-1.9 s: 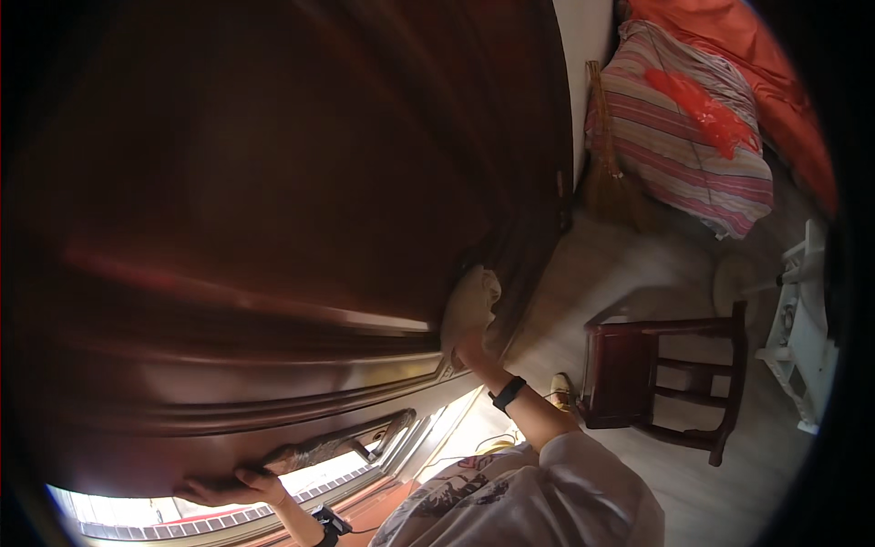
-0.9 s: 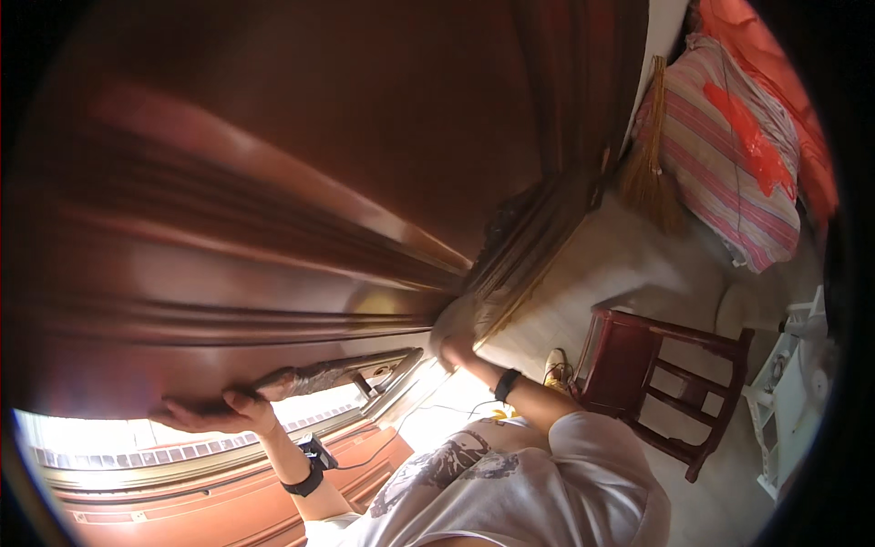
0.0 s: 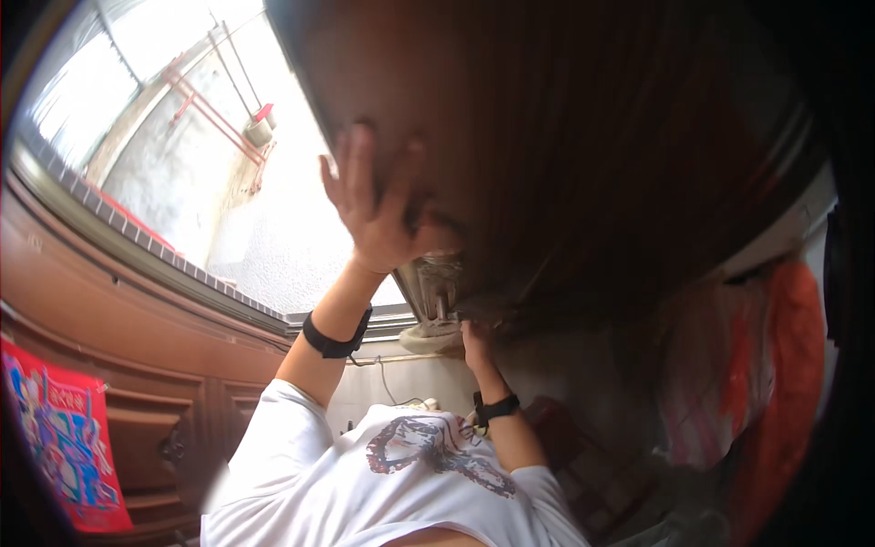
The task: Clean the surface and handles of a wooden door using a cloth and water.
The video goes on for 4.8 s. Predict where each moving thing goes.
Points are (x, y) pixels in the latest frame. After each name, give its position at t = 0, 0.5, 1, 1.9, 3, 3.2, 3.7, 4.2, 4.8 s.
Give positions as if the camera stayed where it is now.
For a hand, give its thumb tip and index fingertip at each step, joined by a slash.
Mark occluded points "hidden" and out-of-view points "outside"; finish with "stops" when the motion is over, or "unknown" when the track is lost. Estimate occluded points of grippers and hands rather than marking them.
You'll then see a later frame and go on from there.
grey cleaning cloth: (435, 338) (642, 268) outside (413, 299) (465, 411) (436, 358) (439, 326) (439, 347) (455, 405)
dark brown wooden door leaf: (547, 164) (561, 102) (554, 268) (554, 268) (554, 268) (554, 268) (559, 252) (557, 248) (545, 261)
left hand: (439, 202)/(412, 142) (451, 242)/(454, 193) (316, 200)/(283, 153) (380, 302)/(371, 267) (454, 419)/(465, 370) (433, 374)/(417, 325) (445, 338)/(431, 314) (433, 340)/(430, 320) (453, 411)/(464, 369)
right hand: (468, 325)/(470, 319) (669, 274)/(689, 253) unknown

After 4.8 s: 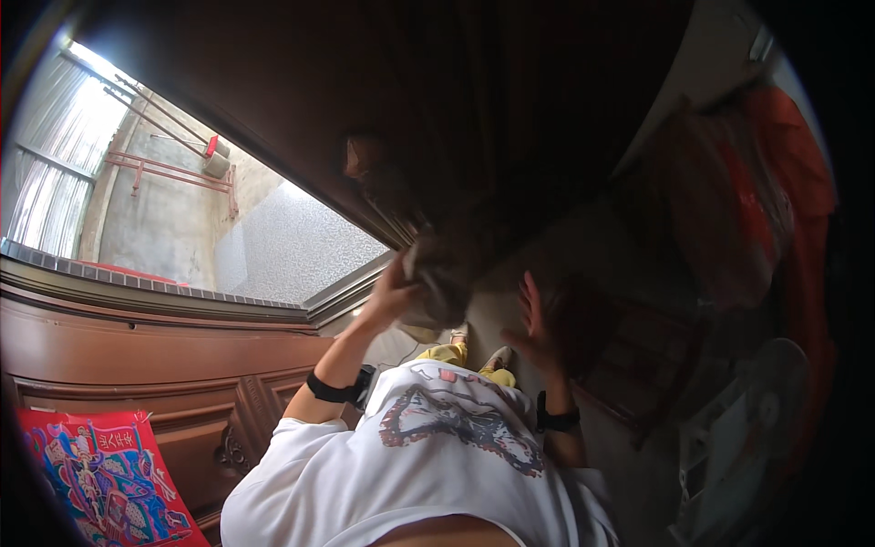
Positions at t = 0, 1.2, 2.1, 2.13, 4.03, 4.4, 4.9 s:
grey cleaning cloth: (435, 284) (528, 189) (557, 175) (547, 188) (470, 267) (448, 252) (544, 224)
dark brown wooden door leaf: (451, 116) (446, 77) (470, 88) (473, 91) (379, 147) (455, 134) (444, 155)
left hand: (433, 290)/(430, 248) (445, 220)/(446, 195) (341, 262)/(339, 241) (339, 266)/(340, 247) (184, 303)/(183, 297) (375, 204)/(368, 202) (374, 210)/(366, 205)
right hand: (507, 323)/(527, 287) (513, 178)/(532, 173) (545, 181)/(557, 179) (527, 192)/(542, 189) (473, 259)/(474, 263) (440, 243)/(443, 243) (539, 221)/(545, 220)

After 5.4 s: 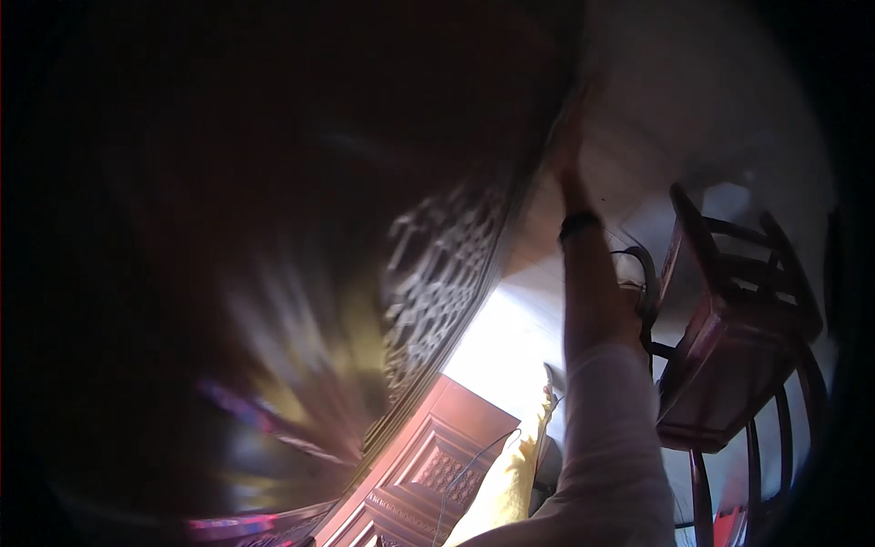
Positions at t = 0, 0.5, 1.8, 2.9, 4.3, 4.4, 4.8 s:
grey cleaning cloth: (567, 116) (459, 334) hidden hidden hidden hidden hidden
dark brown wooden door leaf: (273, 246) (272, 281) hidden hidden (21, 231) (11, 289) hidden
right hand: (566, 111)/(582, 93) (467, 321)/(471, 308) unknown

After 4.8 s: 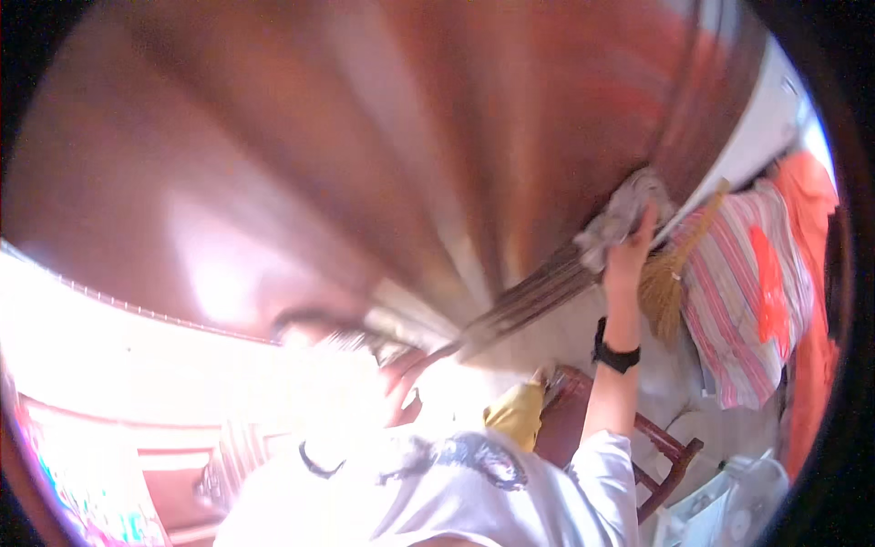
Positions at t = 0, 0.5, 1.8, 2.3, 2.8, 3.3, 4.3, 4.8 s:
grey cleaning cloth: (622, 219) (420, 349) (344, 318) (303, 316) (315, 310) (301, 317) (355, 377) (487, 513)
dark brown wooden door leaf: (410, 164) (310, 278) (310, 278) (445, 285) (425, 247) (473, 177) (471, 155) (545, 293)
red wooden chair: (622, 438) (622, 438) (622, 438) (622, 438) (588, 445) (588, 441) (609, 520) (606, 542)
left hand: (405, 389)/(423, 363) (350, 411)/(350, 394) (369, 352)/(346, 322) (296, 324)/(294, 305) (294, 286)/(307, 275) (288, 293)/(307, 290) (340, 359)/(351, 351) (487, 499)/(506, 495)
right hand: (615, 223)/(642, 203) (406, 366)/(425, 321) (493, 465)/(500, 447) (603, 537)/(618, 527) (593, 531)/(609, 529) (588, 518)/(600, 527) outside outside

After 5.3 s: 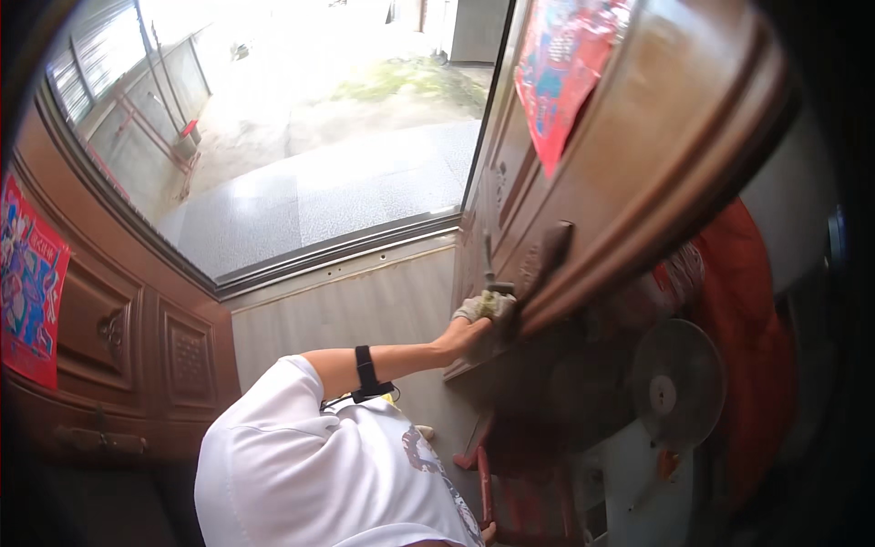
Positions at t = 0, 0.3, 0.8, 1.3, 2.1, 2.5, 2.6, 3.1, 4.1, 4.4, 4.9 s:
grey cleaning cloth: (485, 312) (458, 348) (340, 324) (223, 370) (264, 222) (302, 183) (304, 180) (337, 136) (437, 79) (482, 66) (486, 70)
dark brown wooden door leaf: (581, 178) (576, 203) (576, 203) (576, 203) (576, 203) (576, 203) (576, 203) hidden hidden hidden hidden
left hand: (485, 323)/(489, 321) (463, 334)/(468, 332) (328, 309)/(337, 312) (217, 373)/(219, 370) (261, 225)/(260, 222) (288, 184)/(286, 186) (292, 178)/(289, 182) (340, 131)/(334, 136) (439, 75)/(434, 78) (477, 64)/(474, 64) (487, 68)/(484, 69)
right hand: (494, 524)/(491, 525) (539, 495)/(552, 496) (488, 395)/(500, 384) (401, 330)/(402, 315) (430, 234)/(441, 217) (421, 123)/(427, 102) (424, 109)/(429, 91) (461, 129)/(469, 131) (517, 132)/(516, 131) (541, 114)/(540, 114) (554, 97)/(555, 99)

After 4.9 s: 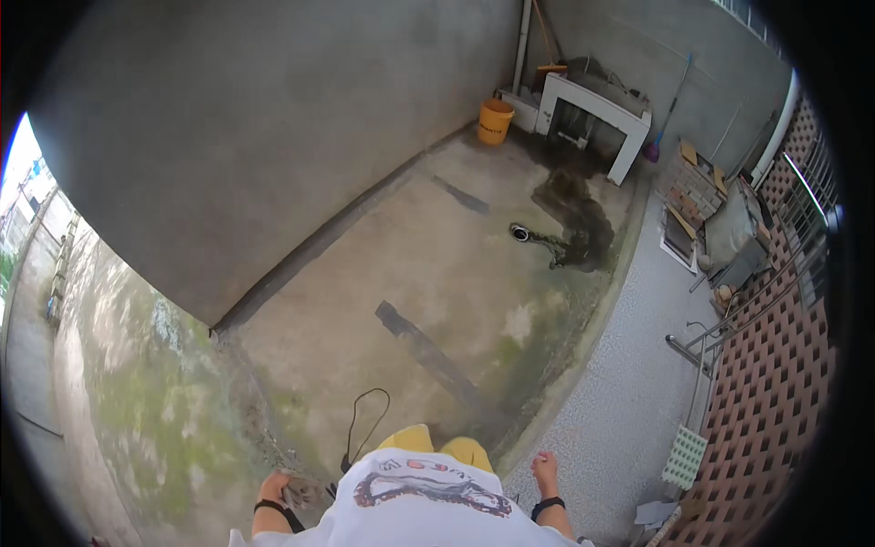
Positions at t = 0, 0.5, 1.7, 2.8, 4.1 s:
grey cleaning cloth: (298, 492) (362, 273) (525, 49) (582, 69) (583, 70)
left hand: (297, 476)/(291, 465) (350, 273)/(338, 273) (520, 38)/(520, 42) (584, 64)/(584, 67) (582, 64)/(582, 66)
right hand: (535, 466)/(538, 460) (569, 315)/(570, 315) (602, 51)/(602, 47) (590, 55)/(593, 51) (588, 69)/(586, 70)

